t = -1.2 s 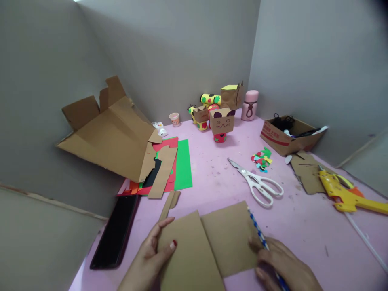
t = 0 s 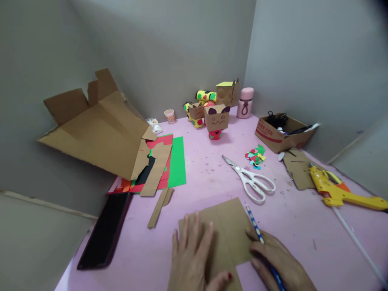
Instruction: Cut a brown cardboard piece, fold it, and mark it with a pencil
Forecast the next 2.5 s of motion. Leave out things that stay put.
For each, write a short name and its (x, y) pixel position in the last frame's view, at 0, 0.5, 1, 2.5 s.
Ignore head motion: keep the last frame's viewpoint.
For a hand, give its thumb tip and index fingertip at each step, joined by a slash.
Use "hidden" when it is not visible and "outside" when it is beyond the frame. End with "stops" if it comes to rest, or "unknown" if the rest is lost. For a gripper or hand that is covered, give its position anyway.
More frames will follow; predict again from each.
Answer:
blue patterned pencil: (264, 247) (265, 243) (273, 244) (264, 244)
rectangular brown cardboard piece: (207, 255) (205, 248) stops
left hand: (218, 262)/(209, 223) (219, 269)/(211, 222) (218, 271)/(211, 222) (222, 275)/(211, 224)
right hand: (255, 256)/(249, 248) (259, 257)/(253, 249) (265, 253)/(259, 245) (255, 256)/(253, 243)

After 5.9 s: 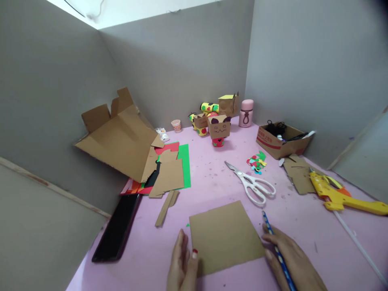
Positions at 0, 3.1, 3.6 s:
blue patterned pencil: (278, 251) hidden outside
square brown cardboard sheet: (226, 237) outside outside
left hand: (187, 246)/(181, 230) outside outside

